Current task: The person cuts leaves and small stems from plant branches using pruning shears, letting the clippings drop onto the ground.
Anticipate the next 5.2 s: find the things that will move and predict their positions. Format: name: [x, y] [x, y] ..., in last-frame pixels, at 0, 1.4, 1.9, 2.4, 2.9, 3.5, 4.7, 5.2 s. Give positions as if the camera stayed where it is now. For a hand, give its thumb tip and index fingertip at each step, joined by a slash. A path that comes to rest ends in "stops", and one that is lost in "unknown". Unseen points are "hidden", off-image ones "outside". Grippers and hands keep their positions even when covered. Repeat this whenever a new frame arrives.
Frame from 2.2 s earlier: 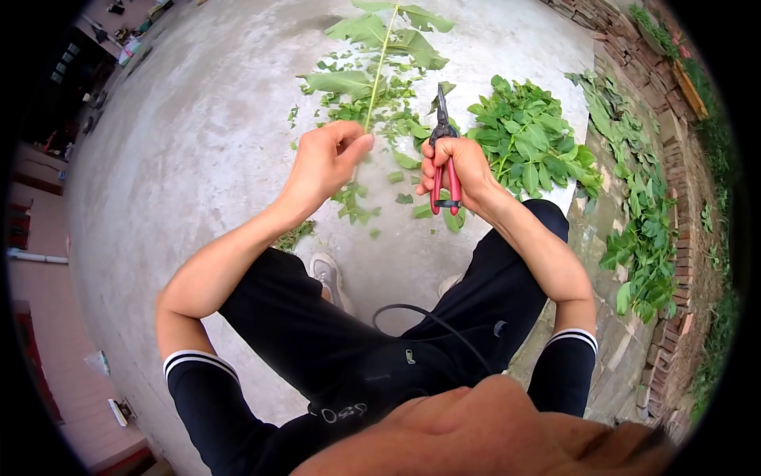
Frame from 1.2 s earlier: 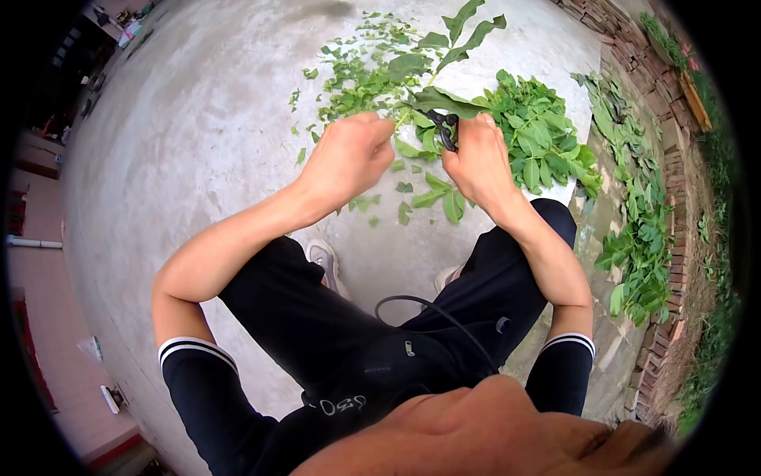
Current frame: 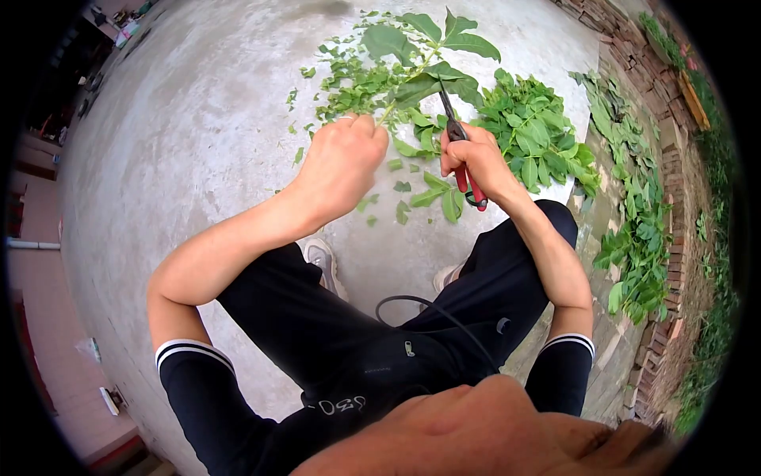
red-handled pruning shears: [458, 138] [443, 171] [442, 154] [437, 165] [433, 160] [442, 163] [425, 179] [416, 149]
leafy green branch: [420, 71] [379, 68] [401, 73] [370, 65] [414, 85] [422, 96] [383, 75] [422, 75]
left hand: [365, 152]/[366, 148] [350, 141]/[346, 141] [359, 151]/[359, 147] [343, 147]/[345, 140] [364, 176]/[371, 165] [358, 175]/[367, 168] [353, 157]/[351, 155] [378, 165]/[370, 165]
right hand: [452, 155]/[447, 152] [453, 200]/[430, 189] [447, 183]/[427, 173] [446, 197]/[418, 180] [437, 198]/[416, 181] [442, 190]/[438, 181] [433, 212]/[413, 193] [422, 172]/[435, 152]

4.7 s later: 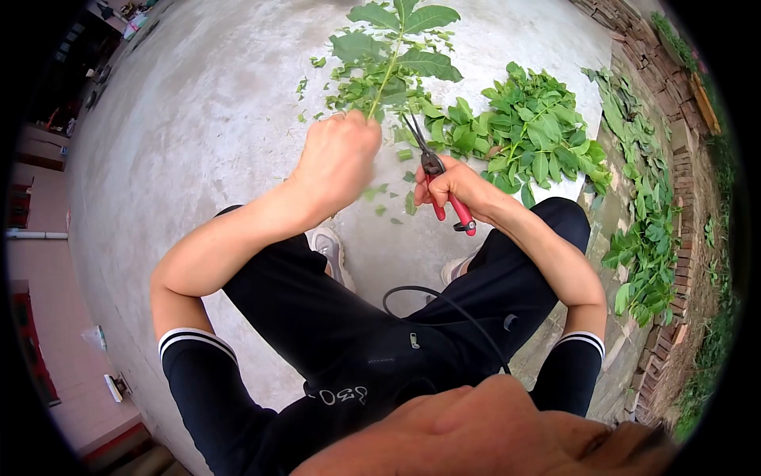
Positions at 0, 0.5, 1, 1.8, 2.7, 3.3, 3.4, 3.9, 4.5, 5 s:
red-handled pruning shears: [434, 168] [425, 137] [443, 132] [463, 125] [492, 129] [492, 134] [495, 133] [495, 140] [468, 150] [477, 148]
leafy green branch: [392, 62] [432, 62] [395, 54] [385, 55] [431, 64] [442, 75] [449, 86] [410, 68] [420, 74] [443, 91]
left hand: [361, 144]/[359, 142] [386, 152]/[378, 152] [384, 136]/[372, 139] [366, 133]/[357, 137] [350, 170]/[347, 178] [344, 173]/[345, 181] [345, 177]/[346, 184] [341, 163]/[337, 170] [353, 173]/[354, 173] [352, 177]/[358, 176]
right hand: [442, 202]/[421, 182] [431, 161]/[444, 141] [445, 159]/[456, 140] [457, 153]/[447, 137] [494, 161]/[485, 149] [496, 164]/[480, 147] [496, 165]/[483, 148] [500, 170]/[483, 156] [473, 185]/[453, 169] [476, 180]/[481, 179]

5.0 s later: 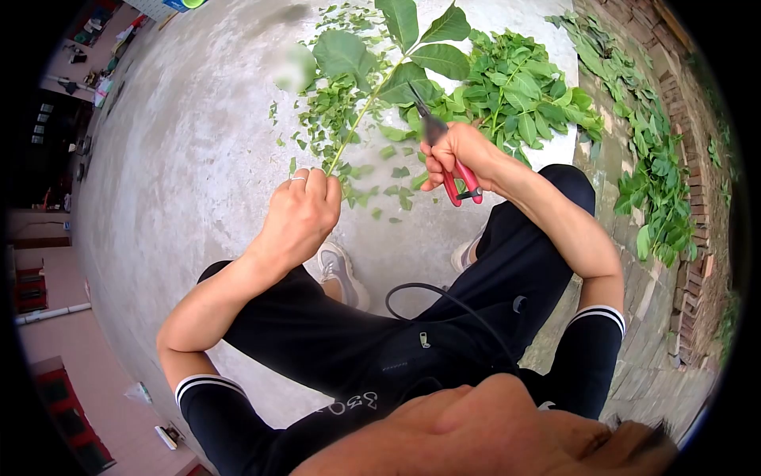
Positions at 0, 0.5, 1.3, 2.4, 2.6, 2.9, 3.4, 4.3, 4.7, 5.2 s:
red-handled pruning shears: [436, 134] [439, 133] [444, 129] [421, 145] [418, 147] [411, 157] [421, 143] [451, 118] stops
leafy green branch: [380, 87] [385, 97] [388, 102] [381, 104] [371, 99] [378, 104] [366, 88] [385, 70] [385, 81] [380, 81]
left hand: [315, 201]/[319, 199] [316, 208]/[319, 206] [331, 209]/[323, 213] [329, 208]/[328, 206] [326, 207]/[326, 204] [329, 213]/[330, 208] [355, 173]/[350, 187] [326, 142]/[331, 158] [318, 146]/[322, 163] [312, 148]/[317, 166]
right hand: [444, 169]/[449, 166] [447, 168]/[449, 162] [447, 160]/[436, 147] [426, 182]/[413, 169] [427, 182]/[405, 169] [426, 196]/[401, 180] [415, 167]/[415, 157] [447, 150]/[432, 138] [450, 147]/[437, 136] [444, 142]/[445, 134]

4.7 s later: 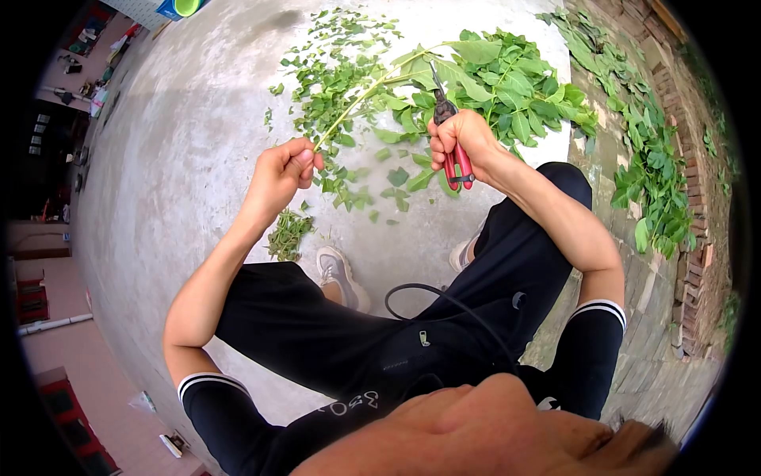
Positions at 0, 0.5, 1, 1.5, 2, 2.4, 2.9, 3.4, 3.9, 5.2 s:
red-handled pruning shears: [446, 117] [441, 115] [422, 132] [419, 128] [413, 139] [420, 130] [429, 123] [439, 117] [411, 132] [463, 113]
leafy green branch: [376, 84] [371, 85] [349, 74] [369, 84] [360, 75] [370, 85] [385, 90] [378, 86] [391, 94] [344, 51]
left hand: [312, 151]/[317, 167] [306, 153]/[312, 170] [300, 150]/[308, 164] [319, 156]/[324, 169] [312, 153]/[318, 167] [317, 156]/[321, 168] [325, 163]/[330, 177] [317, 159]/[323, 174] [330, 165]/[334, 176] [285, 153]/[293, 165]
right hand: [442, 147]/[429, 136] [436, 142]/[436, 134] [431, 167]/[404, 152] [424, 159]/[402, 151] [423, 172]/[400, 165] [425, 162]/[405, 157] [423, 153]/[414, 143] [433, 142]/[422, 132] [417, 164]/[394, 154] [465, 140]/[444, 130]

